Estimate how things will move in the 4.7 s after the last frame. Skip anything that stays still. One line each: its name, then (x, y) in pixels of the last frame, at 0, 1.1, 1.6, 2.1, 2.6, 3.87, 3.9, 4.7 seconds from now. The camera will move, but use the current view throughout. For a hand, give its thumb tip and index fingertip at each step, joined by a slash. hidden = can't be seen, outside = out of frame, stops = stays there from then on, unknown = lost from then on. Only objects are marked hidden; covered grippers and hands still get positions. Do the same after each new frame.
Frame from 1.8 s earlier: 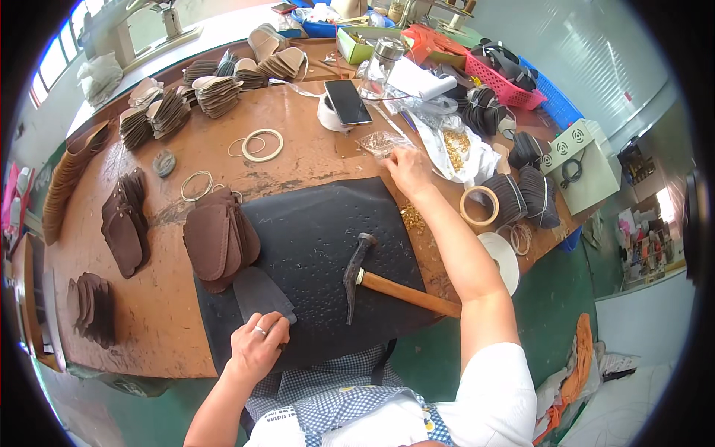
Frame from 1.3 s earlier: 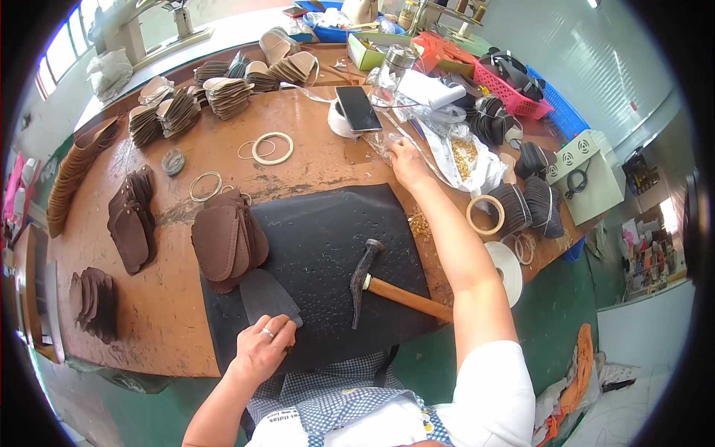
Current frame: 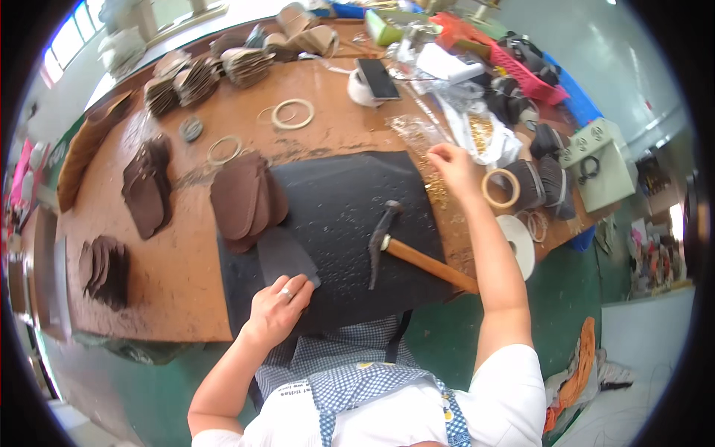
small metal punch: hidden hidden hidden hidden hidden (260, 282) (256, 282) (289, 293)
left hand: (300, 302)/(310, 285) (303, 314)/(313, 286) (303, 314)/(310, 294) (297, 314)/(305, 296) (300, 317)/(310, 296) (276, 289)/(281, 285) (265, 283)/(274, 280) (296, 298)/(292, 284)
right hand: (428, 156)/(427, 154) (324, 266)/(319, 262) (325, 254)/(317, 256) (383, 174)/(380, 170) (331, 270)/(327, 269) (319, 284)/(318, 275) (319, 284)/(318, 275) (377, 277)/(375, 271)

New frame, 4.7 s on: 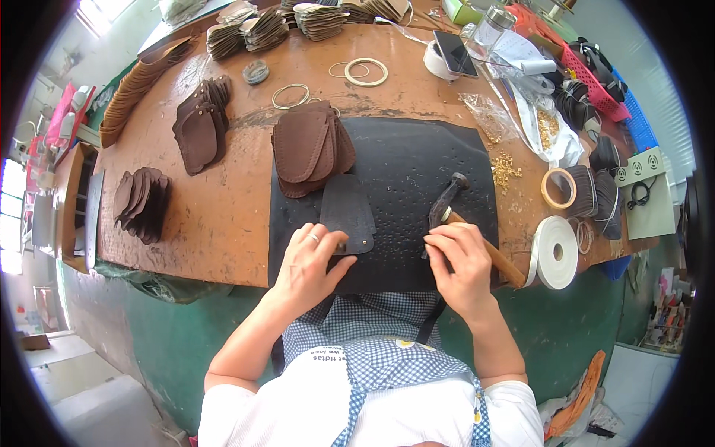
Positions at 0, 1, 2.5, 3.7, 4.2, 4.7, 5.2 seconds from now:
wooden-handled hammer: (467, 230) (467, 230) (451, 250) (423, 223) (457, 227) (466, 236) (466, 236)
brown leather piece with grey back: (347, 213) (350, 273) (363, 254) (371, 257) (356, 251) (353, 253) (320, 264)
small metal punch: (338, 248) hidden (342, 206) hidden hidden (327, 229) (286, 239)
left hand: (344, 254)/(344, 240) (316, 308)/(332, 296) (357, 213)/(353, 207) (368, 218)/(363, 216) (334, 229)/(326, 218) (339, 230)/(332, 222) (306, 250)/(305, 238)
right hand: (432, 247)/(432, 240) (443, 233)/(443, 228) (445, 257)/(448, 241) (425, 240)/(417, 201) (462, 235)/(468, 216) (493, 210)/(491, 203) (481, 217)/(478, 210)

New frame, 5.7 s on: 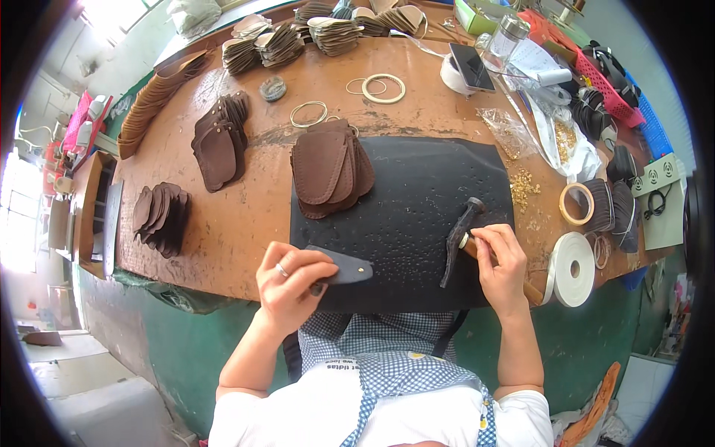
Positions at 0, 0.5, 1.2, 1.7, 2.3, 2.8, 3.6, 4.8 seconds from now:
brown leather piece with grey back: (338, 266) (239, 161) (224, 159) stops
brown leather piece with grey back: (320, 167) (320, 167) (343, 171) (385, 270) (377, 285) (370, 289) (373, 291) (376, 301)
small metal punch: (317, 288) (231, 147) (303, 151) (344, 244) (357, 250) (359, 258) (352, 253) (364, 256)
left hand: (320, 281)/(331, 267) (244, 142)/(233, 131) (309, 147)/(303, 139) (367, 249)/(365, 244) (377, 257)/(380, 248) (378, 265)/(383, 255) (377, 263)/(377, 254) (381, 267)/(383, 264)
right hand: (482, 241)/(479, 234) (529, 243)/(527, 238) (523, 219)/(522, 217) (523, 206)/(524, 203) (405, 256)/(403, 250) (395, 259)/(396, 251) (388, 268)/(393, 245) (391, 271)/(399, 258)

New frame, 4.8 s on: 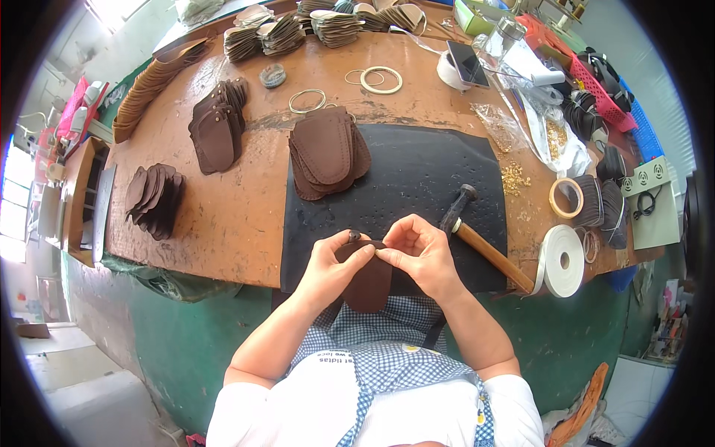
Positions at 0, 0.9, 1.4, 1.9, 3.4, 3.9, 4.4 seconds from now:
brown leather piece with grey back: (366, 279) (367, 282) (362, 237) (349, 225) stops
small metal punch: (353, 237) (358, 240) (330, 228) hidden hidden hidden hidden
left hand: (370, 248)/(372, 246) (376, 257)/(373, 252) (353, 230)/(351, 225) (353, 266)/(371, 253) (353, 276)/(372, 254) (354, 275)/(369, 257) (352, 278)/(368, 259)
right hand: (380, 251)/(388, 239) (383, 259)/(387, 241) (434, 216)/(436, 209) (495, 159)/(498, 159) (383, 238)/(380, 238) (378, 250)/(377, 247) (379, 253)/(381, 244)

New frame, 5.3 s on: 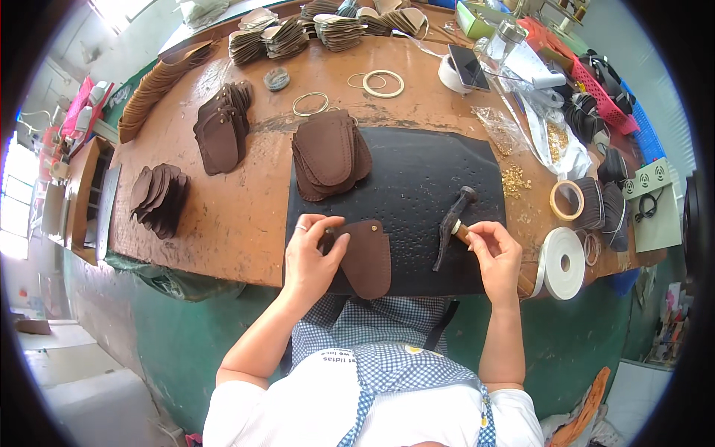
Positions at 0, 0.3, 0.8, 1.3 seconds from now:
small metal punch: (327, 239) (283, 214) (254, 70) (237, 68)
left hand: (343, 237)/(340, 227) (297, 203)/(302, 197) (263, 68)/(258, 67) (251, 58)/(255, 61)
right hand: (471, 235)/(470, 232) (477, 227)/(476, 225) (460, 249)/(460, 245) (463, 250)/(463, 245)

